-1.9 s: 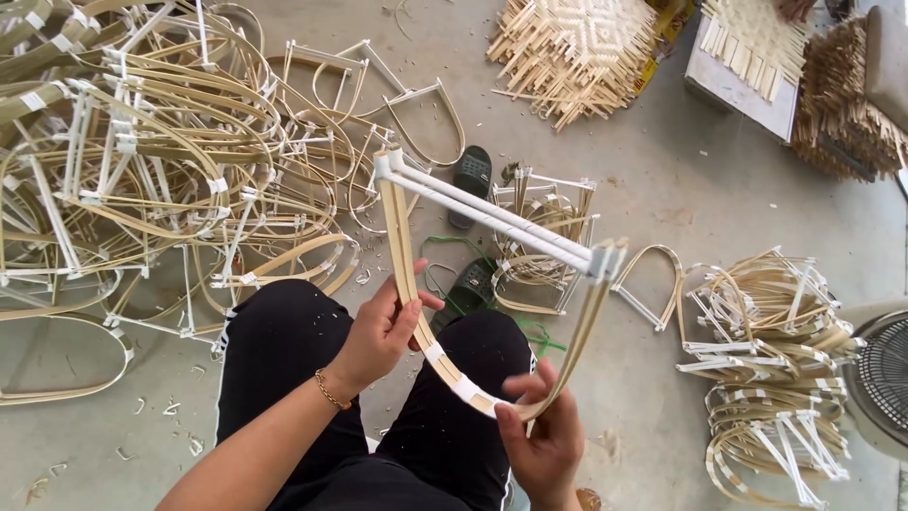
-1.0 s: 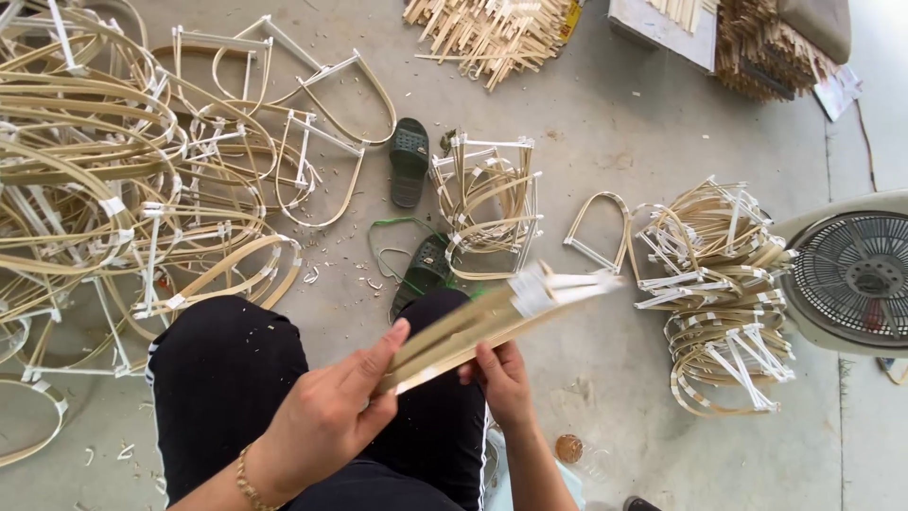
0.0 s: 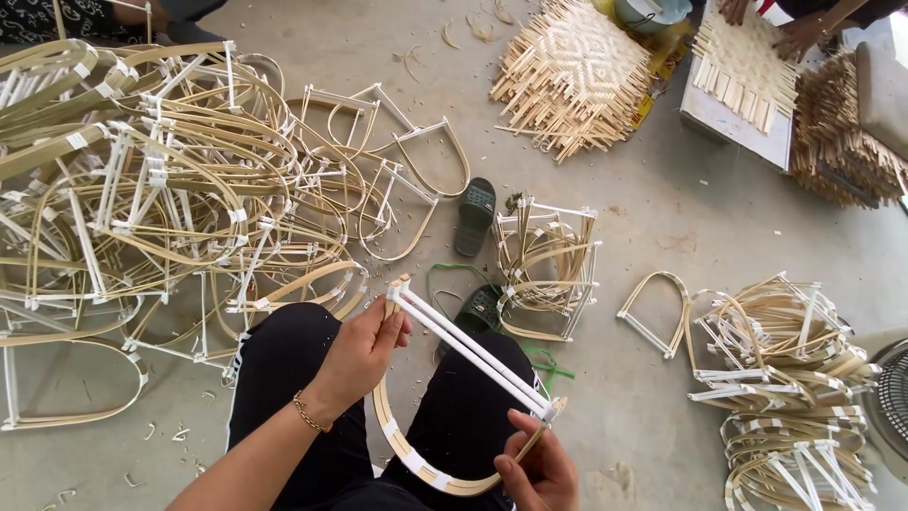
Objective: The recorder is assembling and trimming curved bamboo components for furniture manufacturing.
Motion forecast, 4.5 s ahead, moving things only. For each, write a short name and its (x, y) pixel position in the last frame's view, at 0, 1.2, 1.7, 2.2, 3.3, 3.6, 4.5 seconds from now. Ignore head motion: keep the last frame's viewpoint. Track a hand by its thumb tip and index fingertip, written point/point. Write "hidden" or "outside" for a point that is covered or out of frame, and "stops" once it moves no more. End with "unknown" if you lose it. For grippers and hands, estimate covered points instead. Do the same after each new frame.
U-shaped bamboo frame with white crossbar: (461, 395) (379, 432) (381, 419) (235, 308) (399, 489) (402, 492) (359, 445)
red-handled pruning shears: hidden (531, 442) (531, 442) (495, 452) (492, 476) (486, 474) (508, 438)
left hand: (402, 314)/(407, 322) outside/(449, 494) (429, 461)/(460, 419) (275, 312)/(285, 296) (445, 418)/(464, 412) (443, 423)/(459, 419) (379, 324)/(395, 301)
right hand: (500, 458)/(517, 414) (487, 508)/outside (529, 407)/(531, 402) (505, 477)/(512, 471) outside/(481, 475) outside/(483, 449) (489, 462)/(480, 429)

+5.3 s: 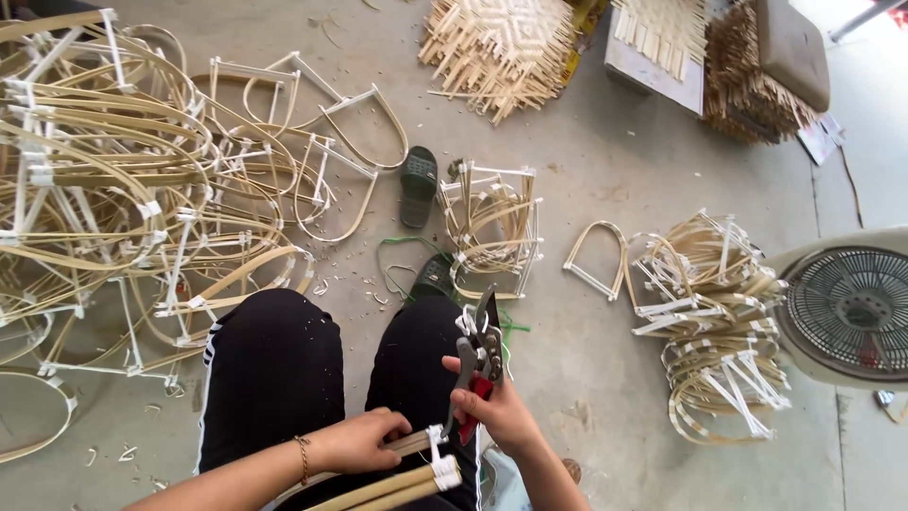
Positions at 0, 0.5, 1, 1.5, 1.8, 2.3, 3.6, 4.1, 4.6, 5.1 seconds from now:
U-shaped bamboo frame with white crossbar: (390, 471) (388, 440) (400, 446) (422, 462) (385, 455) (339, 438) (318, 459) (307, 437) (265, 470) (255, 480)
red-handled pruning shears: (477, 372) (472, 352) (477, 356) (470, 377) (487, 370) (497, 367) (485, 402) (439, 479) (405, 461) (405, 461)
left hand: (399, 466)/(406, 437) (443, 404)/(432, 374) (436, 427)/(422, 398) (430, 454)/(423, 434) (422, 428)/(415, 414) (373, 363)/(387, 340) (378, 373)/(391, 357) (341, 327)/(355, 315) (369, 465)/(353, 473) (374, 494)/(356, 489)
right hand: (452, 394)/(448, 359) (459, 363)/(433, 348) (450, 371)/(433, 346) (438, 422)/(423, 394) (468, 420)/(441, 375) (505, 414)/(498, 357) (491, 466)/(466, 415) (466, 494)/(459, 434) (411, 458)/(416, 483) (390, 474)/(393, 491)

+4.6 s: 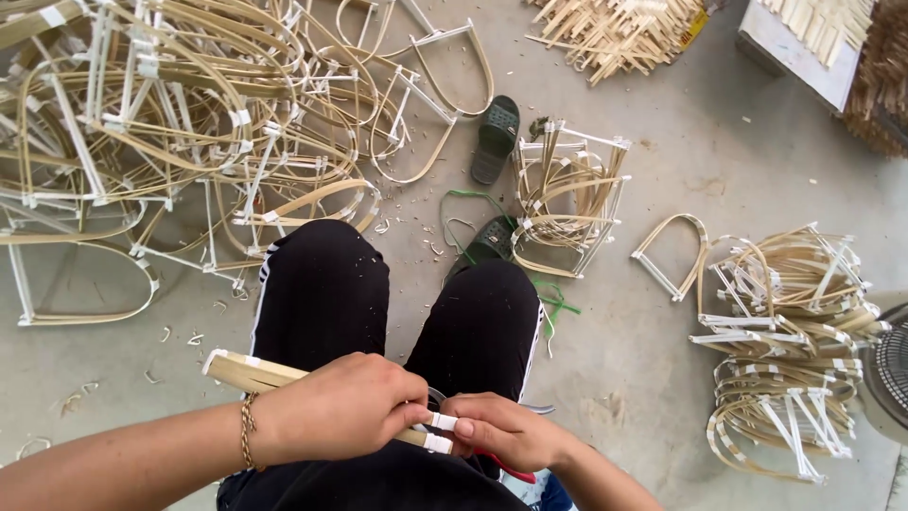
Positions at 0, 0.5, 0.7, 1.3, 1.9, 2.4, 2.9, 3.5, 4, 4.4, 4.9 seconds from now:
U-shaped bamboo frame with white crossbar: (329, 400) (314, 406) (324, 392) (364, 377) (401, 421) (393, 417) (207, 158) (179, 104) stops
U-shaped bamboo frame with white crossbar: hidden hidden hidden hidden (569, 253) (569, 253) (569, 253) (548, 249) (568, 294) (480, 241) (518, 327)
red-handled pruning shears: (497, 437) (497, 437) (497, 437) (512, 438) (504, 397) (493, 379) (572, 359) hidden hidden hidden hidden
left hand: (420, 418)/(401, 421) (419, 446)/(402, 437) (429, 417)/(415, 410) (413, 254)/(434, 231) (435, 344)/(456, 340) (437, 344)/(452, 343) (185, 182)/(180, 172) (315, 265)/(302, 254) (317, 268)/(304, 262) (437, 270)/(438, 243) (407, 303)/(404, 244)
right hand: (461, 421)/(458, 446) (438, 432)/(435, 447) (451, 404)/(445, 417) (514, 462)/(513, 418) (486, 464)/(486, 376) (471, 425)/(474, 371) (541, 382)/(551, 363) (502, 308)/(506, 302) (588, 330)/(596, 329) (553, 360)/(570, 323) (531, 340)/(549, 312)

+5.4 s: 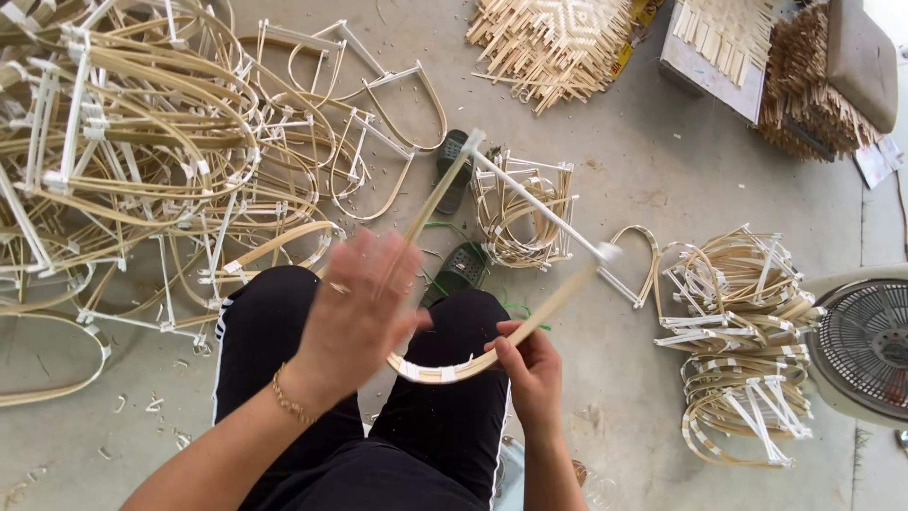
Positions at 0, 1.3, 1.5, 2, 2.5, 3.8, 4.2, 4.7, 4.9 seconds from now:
U-shaped bamboo frame with white crossbar: (490, 277) (409, 331) (402, 343) (417, 360) (400, 346) (406, 402) (406, 437) (388, 439) (377, 439)
red-handled pruning shears: hidden hidden hidden hidden hidden (504, 400) (483, 417) (460, 395) (457, 385)
left hand: (422, 323)/(408, 257) (384, 417)/(378, 380) (362, 310)/(330, 257) (349, 279)/(350, 248) (340, 269)/(352, 247) (436, 343)/(451, 339) (432, 372)/(442, 377) (412, 362)/(424, 357) (407, 356)/(418, 349)
right hand: (503, 340)/(502, 325) (458, 331)/(460, 314) (459, 341)/(462, 313) (464, 381)/(475, 338) (461, 392)/(473, 352) (505, 450)/(490, 405) (498, 476)/(478, 392) (464, 443)/(453, 382) (460, 421)/(452, 374)

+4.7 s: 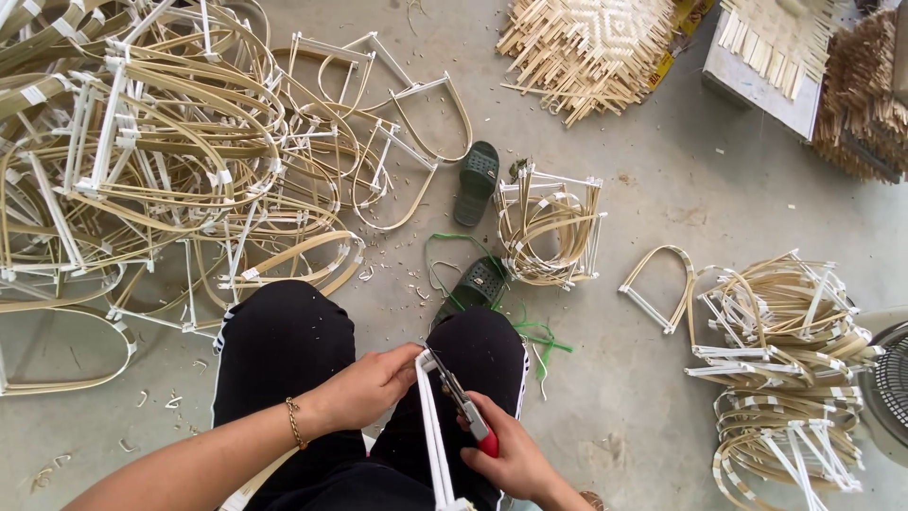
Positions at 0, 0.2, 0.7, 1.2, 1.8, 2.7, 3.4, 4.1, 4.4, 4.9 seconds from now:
U-shaped bamboo frame with white crossbar: (380, 451) (371, 449) (323, 396) (374, 472) (382, 464) (358, 465) (259, 311) (182, 190) stops
U-shaped bamboo frame with white crossbar: hidden hidden hidden hidden hidden hidden hidden (532, 241) (574, 332) (535, 306)
red-handled pruning shears: (465, 407) (463, 397) (483, 365) (482, 367) (503, 382) (539, 378) (521, 415) hidden hidden hidden
left hand: (417, 371)/(430, 366) (413, 364)/(425, 358) (340, 282)/(349, 252) (403, 415)/(404, 374) (467, 448)/(471, 408) (439, 416)/(450, 390) unknown
right hand: (467, 457)/(460, 393) (463, 435)/(459, 385) (465, 394)/(462, 355) (458, 395)/(463, 371) (492, 398)/(463, 374) (510, 411)/(497, 368) (501, 424)/(522, 435) (508, 243)/(512, 241) (594, 347)/(606, 346) (581, 438)/(554, 412)

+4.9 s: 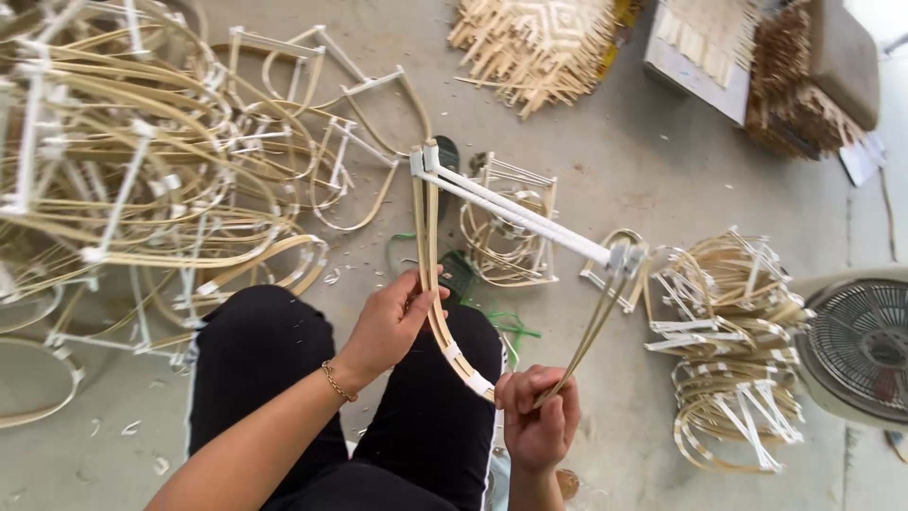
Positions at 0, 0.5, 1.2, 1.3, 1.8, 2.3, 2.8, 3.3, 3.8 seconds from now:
U-shaped bamboo frame with white crossbar: (514, 284) (431, 311) (396, 305) (425, 302) (422, 311) (372, 349) (384, 346) (482, 308) (441, 328)
left hand: (433, 296)/(441, 274) (409, 302)/(413, 292) (419, 341)/(420, 346) (414, 338)/(420, 341) (410, 388)/(408, 375) (420, 377)/(405, 374) (416, 356)/(408, 362) (398, 445)/(405, 403) (356, 349)/(371, 314)
right hand: (566, 400)/(538, 380) (461, 435)/(453, 414) (399, 410)/(403, 401) (425, 401)/(423, 395) (514, 322)/(496, 332) (441, 379)/(444, 388) (462, 352)/(453, 359) (514, 347)/(498, 323) (503, 418)/(486, 365)

